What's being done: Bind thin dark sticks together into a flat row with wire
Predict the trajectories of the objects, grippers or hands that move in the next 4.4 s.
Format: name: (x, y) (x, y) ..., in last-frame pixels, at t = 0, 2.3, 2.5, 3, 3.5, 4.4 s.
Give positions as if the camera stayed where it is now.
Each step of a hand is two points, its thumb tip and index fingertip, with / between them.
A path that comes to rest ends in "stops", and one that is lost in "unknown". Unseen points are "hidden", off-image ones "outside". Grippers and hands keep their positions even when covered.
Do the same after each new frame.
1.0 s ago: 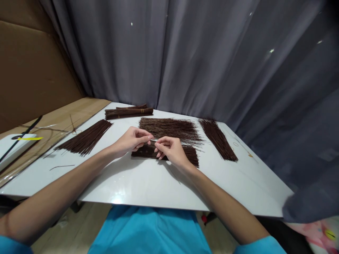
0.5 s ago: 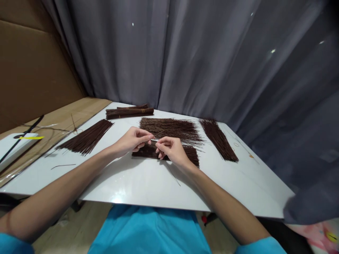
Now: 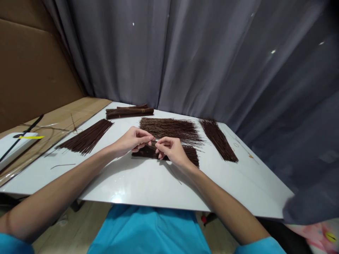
single thin dark stick: (155, 140) (158, 150) (159, 158) (156, 146) (161, 147) (159, 142)
right hand: (155, 144)/(157, 146) (164, 148)/(162, 152) (164, 151)/(161, 156) (165, 148)/(162, 150) (165, 147)/(163, 151) (165, 144)/(161, 145)

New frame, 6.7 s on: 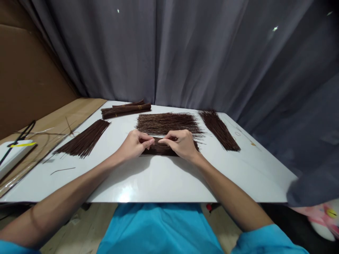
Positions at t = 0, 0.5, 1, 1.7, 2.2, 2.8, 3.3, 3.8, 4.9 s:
single thin dark stick: (156, 140) (156, 139) (156, 138) (157, 134) (157, 136) (161, 133) hidden hidden hidden
left hand: (155, 140)/(151, 148) (149, 139)/(151, 145) (152, 138)/(153, 142) (149, 136)/(151, 142) (146, 137)/(149, 144) (147, 133)/(147, 137) (106, 124)/(95, 127) (106, 128)/(96, 130) (103, 128)/(93, 129)
right hand: (159, 140)/(164, 141) (160, 138)/(166, 141) (159, 139)/(166, 139) (164, 132)/(165, 138) (166, 134)/(166, 140) (173, 131)/(174, 135) (179, 125)/(179, 125) (167, 143)/(167, 146) (170, 138)/(170, 140)

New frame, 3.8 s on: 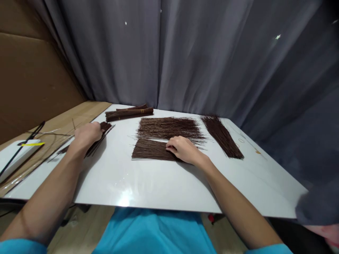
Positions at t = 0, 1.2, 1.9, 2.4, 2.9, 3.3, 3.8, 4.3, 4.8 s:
single thin dark stick: hidden hidden hidden hidden (110, 125) (132, 123) (160, 134) (158, 136) (159, 139)
left hand: (109, 130)/(100, 132) (106, 130)/(97, 131) (100, 125)/(95, 127) (106, 126)/(101, 127) (113, 123)/(110, 126) (136, 121)/(132, 128) (162, 130)/(160, 131) (157, 129)/(157, 134) (159, 138)/(160, 139)
right hand: (168, 148)/(167, 151) (171, 143)/(170, 144) (167, 150)/(167, 153) (165, 149)/(167, 152) (170, 141)/(168, 142) (169, 134)/(166, 133) (162, 138)/(160, 136) (163, 140)/(160, 138) (161, 142)/(160, 142)

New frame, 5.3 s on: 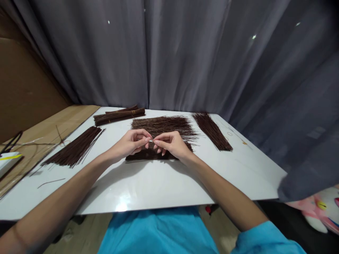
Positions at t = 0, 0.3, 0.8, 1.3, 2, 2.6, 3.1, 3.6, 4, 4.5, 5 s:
single thin dark stick: (152, 140) (152, 140) (151, 140) (151, 140) (152, 148) (152, 140) (156, 148) (153, 139) (155, 145) (153, 141) (153, 140)
left hand: (152, 138)/(152, 140) (153, 138)/(151, 141) (153, 137)/(151, 140) (153, 138)/(152, 141) (152, 152)/(148, 159) (150, 139)/(150, 146) (156, 151)/(154, 160) (151, 138)/(152, 143) (150, 149)/(151, 156) (152, 140)/(154, 144) (153, 139)/(154, 145)
right hand: (154, 142)/(153, 142) (153, 143)/(152, 143) (152, 142)/(152, 143) (152, 143)/(152, 144) (158, 146)/(158, 152) (155, 141)/(154, 145) (163, 144)/(162, 150) (156, 141)/(157, 144) (160, 142)/(160, 147) (155, 141)/(155, 147) (155, 141)/(152, 144)

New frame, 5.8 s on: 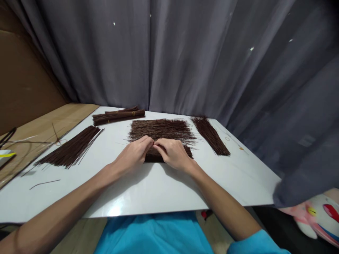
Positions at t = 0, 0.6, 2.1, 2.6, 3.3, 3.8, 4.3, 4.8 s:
single thin dark stick: (154, 145) (154, 143) (156, 145) (157, 139) (154, 146) (154, 145) (160, 124) hidden
left hand: (152, 145)/(152, 150) (155, 141)/(152, 146) (151, 147)/(154, 142) (146, 144)/(152, 141) (154, 147)/(151, 153) (154, 147)/(151, 154) (127, 124)/(126, 124) (106, 131)/(101, 133)
right hand: (156, 146)/(154, 148) (156, 144)/(157, 146) (158, 145)/(162, 145) (163, 136)/(167, 129) (159, 145)/(153, 147) (158, 146)/(155, 148) (166, 126)/(164, 126) (161, 150)/(159, 150)

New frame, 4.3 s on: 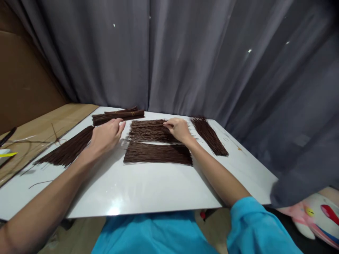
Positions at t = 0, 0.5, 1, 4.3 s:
left hand: (127, 125)/(125, 124) (105, 131)/(101, 133) (93, 132)/(82, 136) (94, 145)/(94, 140)
right hand: (165, 126)/(163, 127) (160, 150)/(158, 150) (160, 150)/(161, 152) (159, 149)/(155, 150)

